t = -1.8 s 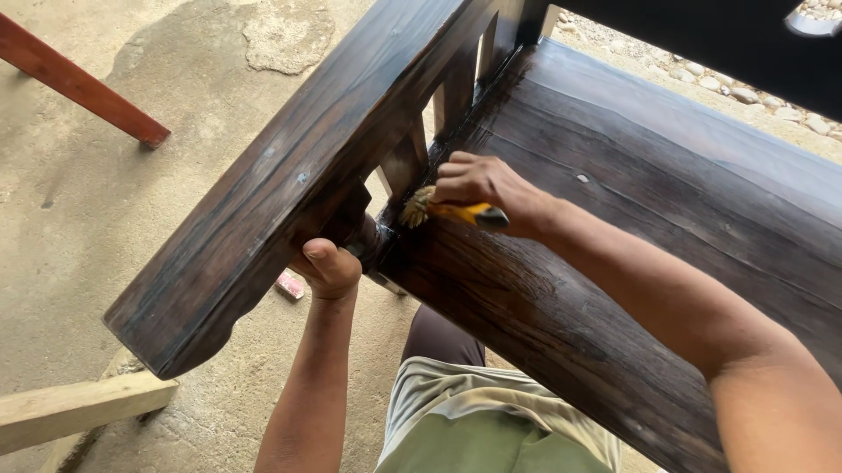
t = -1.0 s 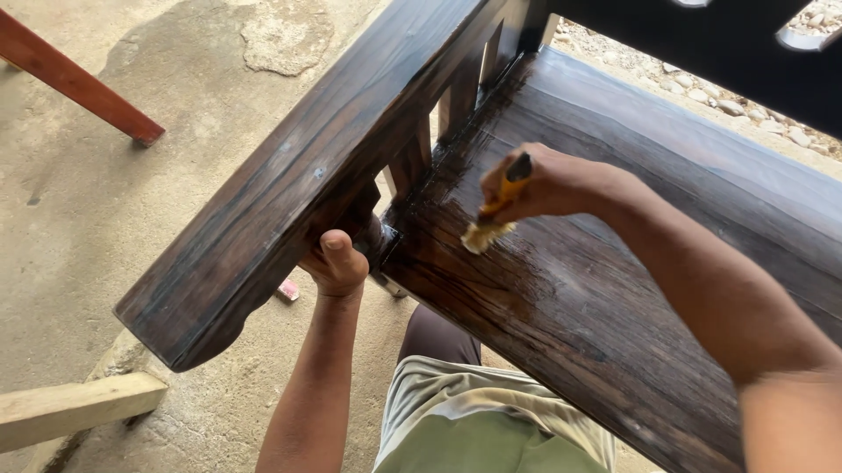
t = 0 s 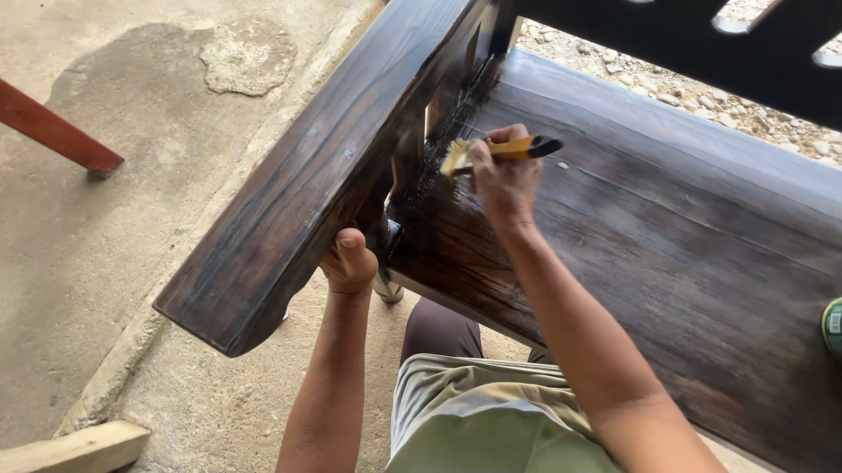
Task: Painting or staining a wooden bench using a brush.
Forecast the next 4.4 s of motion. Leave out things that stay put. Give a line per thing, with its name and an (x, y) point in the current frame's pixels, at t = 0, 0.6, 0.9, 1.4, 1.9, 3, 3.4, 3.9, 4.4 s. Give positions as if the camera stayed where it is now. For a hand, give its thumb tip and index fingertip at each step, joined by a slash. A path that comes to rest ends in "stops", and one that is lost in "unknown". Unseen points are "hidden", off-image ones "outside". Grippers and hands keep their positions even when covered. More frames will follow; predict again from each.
paintbrush with yellow and black handle: (500, 151) (493, 158) (542, 211) (537, 208) (593, 201) (627, 160) (590, 77) (573, 74) (514, 53)
left hand: (344, 228)/(336, 187) (378, 236)/(337, 208) (368, 241)/(363, 242) (379, 240)/(353, 198) (372, 234)/(345, 204) (365, 234)/(311, 201) (380, 226)/(339, 195) (374, 230)/(346, 204) (370, 234)/(349, 213)
right hand: (476, 139)/(485, 141) (466, 150)/(471, 148) (516, 201)/(527, 200) (530, 200)/(537, 197) (575, 192)/(580, 189) (603, 152)/(611, 153) (578, 89)/(583, 86) (571, 81)/(576, 77) (528, 63)/(525, 63)

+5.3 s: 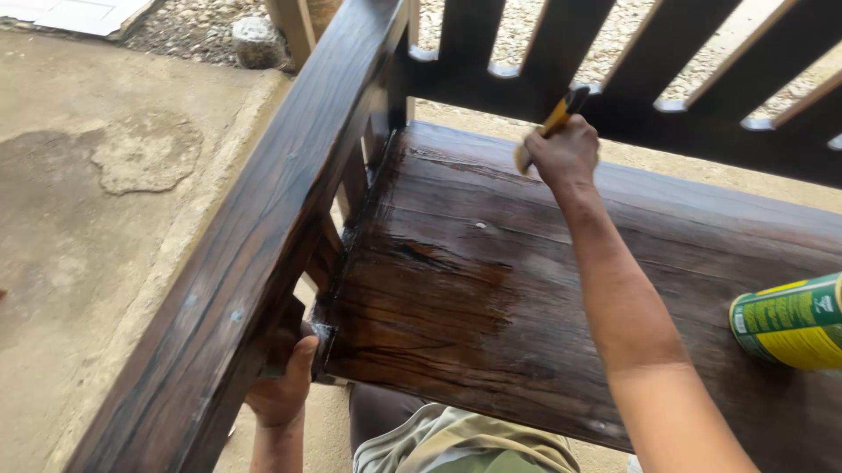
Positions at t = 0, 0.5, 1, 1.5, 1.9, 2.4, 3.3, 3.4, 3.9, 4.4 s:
paintbrush with yellow and black handle: (550, 127) (493, 130) (464, 142) (599, 185) (479, 158) (444, 130) (580, 208) (516, 202) (445, 147) (440, 137)
left hand: (314, 339)/(277, 322) (317, 339)/(283, 324) (318, 343)/(280, 322) (316, 337)/(280, 322) (320, 332)/(291, 322) (318, 335)/(293, 325) (318, 331)/(261, 307) (316, 334)/(266, 308) (322, 335)/(285, 317) (323, 331)/(281, 313)
right hand: (536, 135)/(544, 137) (476, 129)/(479, 134) (446, 138)/(452, 144) (582, 185)/(587, 188) (462, 158)/(465, 163) (424, 123)/(427, 131) (569, 210)/(575, 219) (509, 206)/(523, 207) (416, 149)/(417, 158) (420, 137)/(429, 144)

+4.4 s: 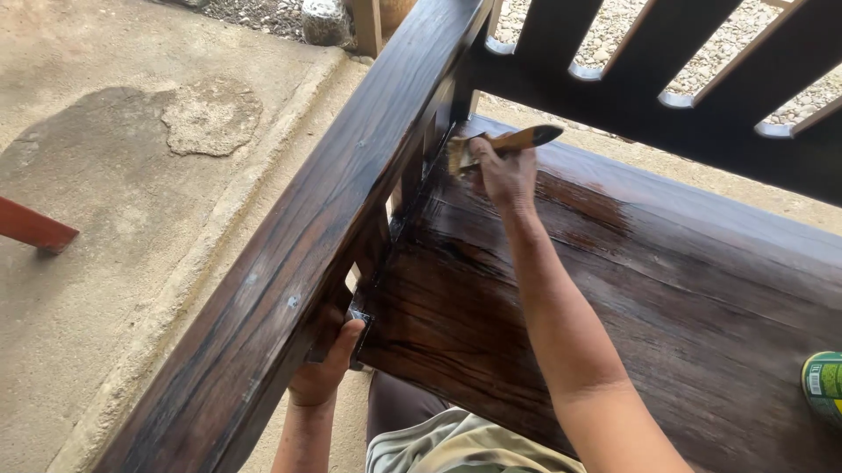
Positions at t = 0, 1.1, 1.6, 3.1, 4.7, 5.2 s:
paintbrush with yellow and black handle: (500, 145) (669, 272) (520, 206) (616, 209) (444, 237) (653, 289)
left hand: (361, 327)/(323, 304) (357, 324)/(315, 305) (353, 325)/(283, 299) (340, 303)/(306, 284) unknown
right hand: (480, 142)/(487, 149) (638, 260)/(646, 265) (503, 208)/(509, 215) (597, 225)/(597, 229) (426, 237)/(444, 240) (629, 285)/(641, 284)

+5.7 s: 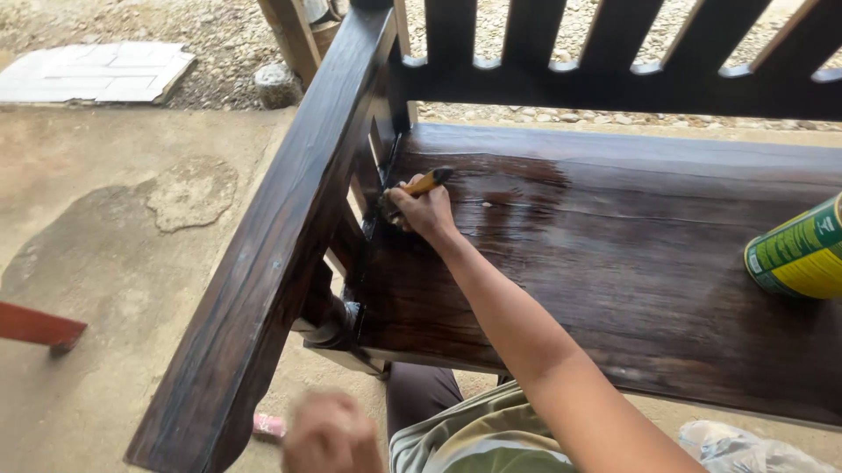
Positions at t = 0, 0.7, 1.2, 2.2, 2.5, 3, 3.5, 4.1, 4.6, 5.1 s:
paintbrush with yellow and black handle: (413, 191) (430, 175) (414, 215) (537, 183) (640, 201) (459, 279) (710, 358) (436, 337) (631, 351) (608, 309)
left hand: (356, 444)/(292, 443) (347, 291)/(315, 285) (354, 291)/(312, 283) (342, 293)/(301, 289) (343, 289)/(302, 285) (338, 284)/(285, 278) (341, 280)/(286, 282) (339, 275)/(296, 270) (346, 274)/(303, 270) (350, 270)/(313, 268)
right hand: (390, 190)/(402, 196) (414, 167)/(418, 175) (394, 214)/(397, 220) (519, 177)/(524, 181) (623, 192)/(630, 201) (442, 278)/(459, 285) (667, 340)/(677, 356) (417, 331)/(437, 333) (582, 345)/(591, 343) (590, 338)/(604, 317)

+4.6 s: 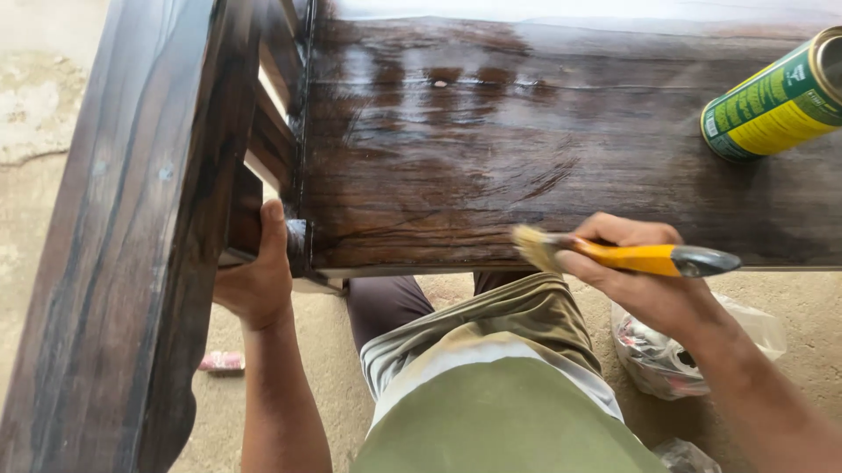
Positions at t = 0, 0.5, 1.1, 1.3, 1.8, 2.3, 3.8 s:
paintbrush with yellow and black handle: (618, 256) (590, 215) (367, 185) (357, 195) (545, 189) (376, 193) (762, 253)
left hand: (276, 203)/(216, 203) (281, 197)/(229, 199) (269, 202)/(215, 203) (260, 204)/(205, 197) (266, 203)/(198, 201) (273, 203)/(222, 197) (273, 220)/(191, 231)
right hand: (565, 256)/(574, 253) (570, 248)/(585, 223) (356, 230)/(368, 225) (339, 221)/(354, 216) (521, 218)/(535, 218) (349, 202)/(366, 211) (721, 241)/(734, 257)

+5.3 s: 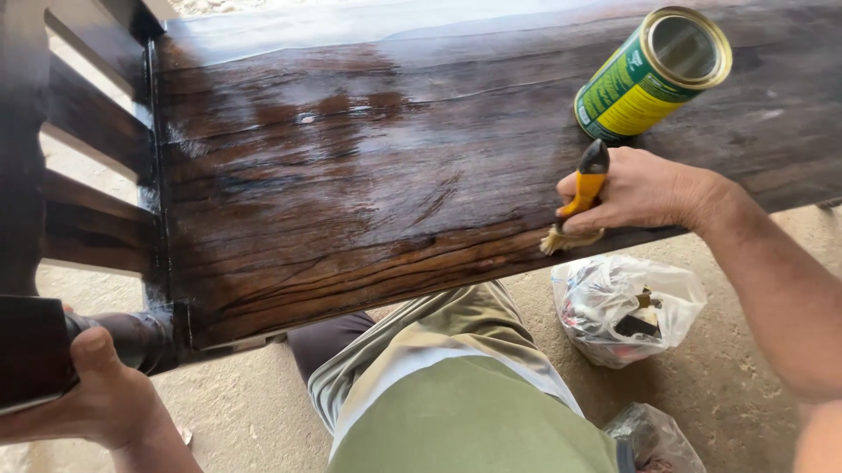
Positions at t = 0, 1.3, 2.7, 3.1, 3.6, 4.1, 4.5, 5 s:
paintbrush with yellow and black handle: (579, 201) (319, 217) (416, 217) (381, 217) (468, 195) (434, 207) (422, 178) (534, 156)
left hand: (107, 353)/outside (116, 336)/outside (121, 323)/outside (122, 322)/outside (111, 328)/outside (111, 335)/outside (104, 325)/outside (113, 328)/outside
right hand: (561, 234)/(584, 212) (298, 224)/(322, 221) (398, 248)/(415, 225) (363, 249)/(381, 239) (436, 204)/(447, 206) (452, 194)/(456, 180) (400, 185)/(405, 183) (538, 142)/(549, 136)

